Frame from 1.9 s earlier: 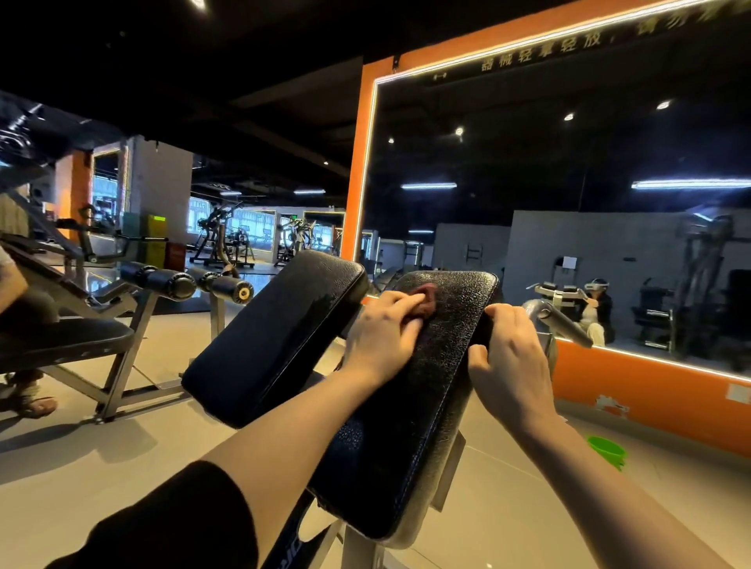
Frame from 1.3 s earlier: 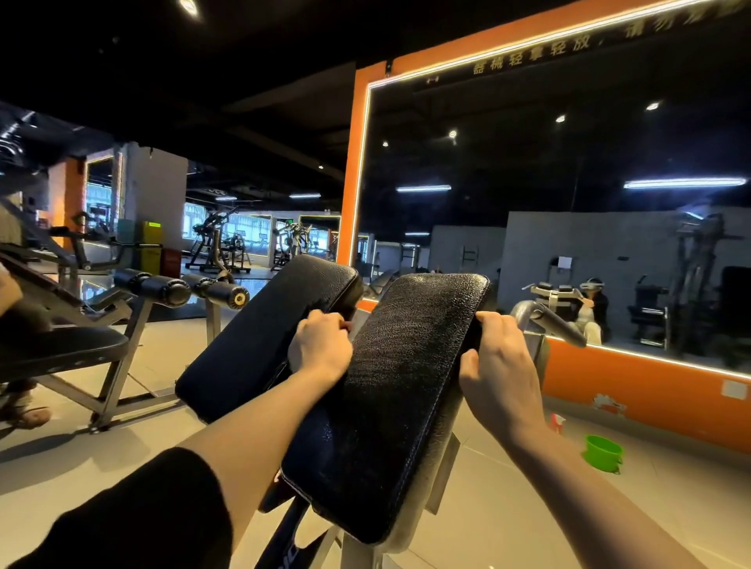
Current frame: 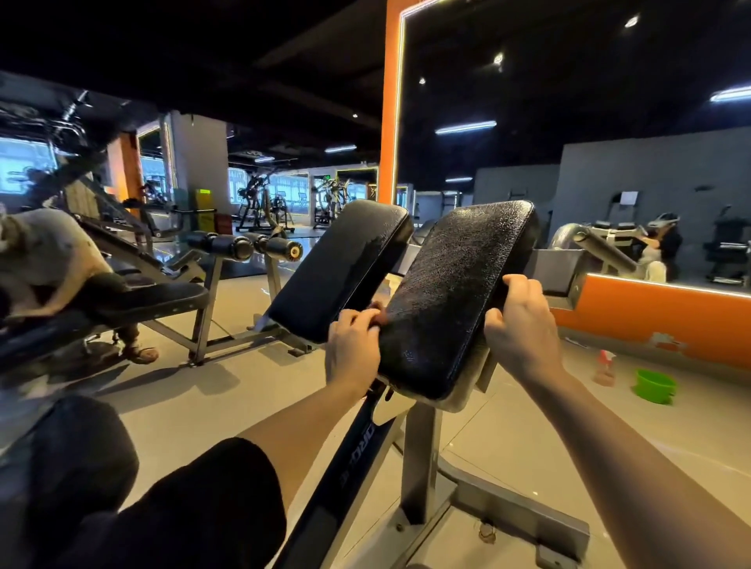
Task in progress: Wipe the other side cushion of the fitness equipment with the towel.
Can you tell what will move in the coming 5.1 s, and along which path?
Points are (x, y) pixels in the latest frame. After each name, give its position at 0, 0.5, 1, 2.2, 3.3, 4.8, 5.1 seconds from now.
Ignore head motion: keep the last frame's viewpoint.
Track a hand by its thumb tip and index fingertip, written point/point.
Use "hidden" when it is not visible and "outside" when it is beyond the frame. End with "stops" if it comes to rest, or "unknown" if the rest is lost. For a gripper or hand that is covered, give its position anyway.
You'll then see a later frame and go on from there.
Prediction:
dark reddish-brown towel: (378, 314) (373, 323) (391, 281) (373, 304) (354, 357) (383, 280) (371, 322)
left hand: (373, 326)/(376, 315) (368, 329)/(369, 315) (384, 279)/(402, 261) (349, 367)/(342, 344) (357, 372)/(361, 357) (360, 377)/(359, 345) (356, 376)/(356, 343)
right hand: (499, 307)/(500, 279) (494, 317)/(500, 288) (381, 293)/(393, 243) (381, 308)/(368, 299) (363, 358)/(347, 354) (392, 274)/(379, 264) (377, 331)/(369, 321)

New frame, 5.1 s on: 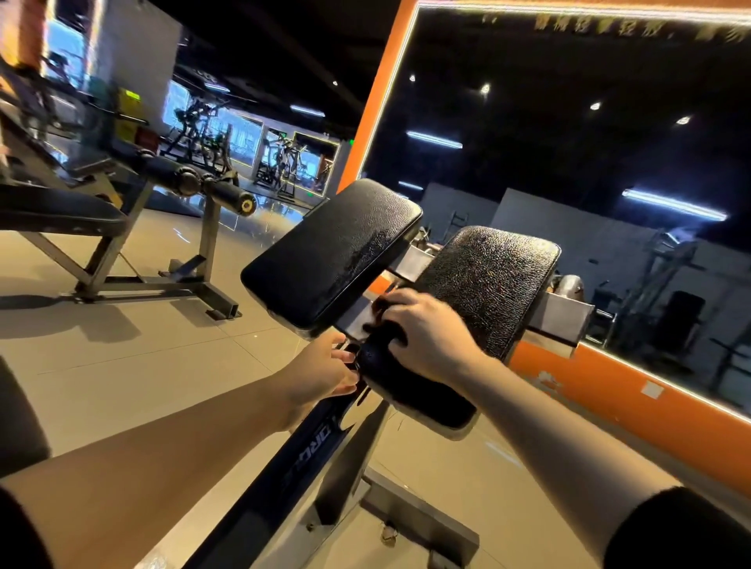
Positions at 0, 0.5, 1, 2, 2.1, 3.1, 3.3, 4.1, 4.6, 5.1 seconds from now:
dark reddish-brown towel: (383, 324) (340, 362) (351, 319) (614, 327) (669, 381) (661, 501) (647, 537) (733, 457) (739, 336) (692, 316)
left hand: (354, 379)/(355, 341) (346, 378)/(359, 322) (343, 294)/(357, 284) (621, 288)/(630, 282) (670, 349)/(688, 352) (642, 440)/(642, 465) (636, 485)/(646, 510) (700, 430)/(700, 428) (722, 324)/(720, 327) (692, 310)/(675, 309)
right hand: (390, 335)/(378, 321) (348, 363)/(338, 358) (355, 321)/(353, 300) (622, 342)/(620, 326) (650, 381)/(654, 364) (703, 465)/(677, 460) (683, 503)/(664, 503) outside outside (697, 311)/(693, 308)

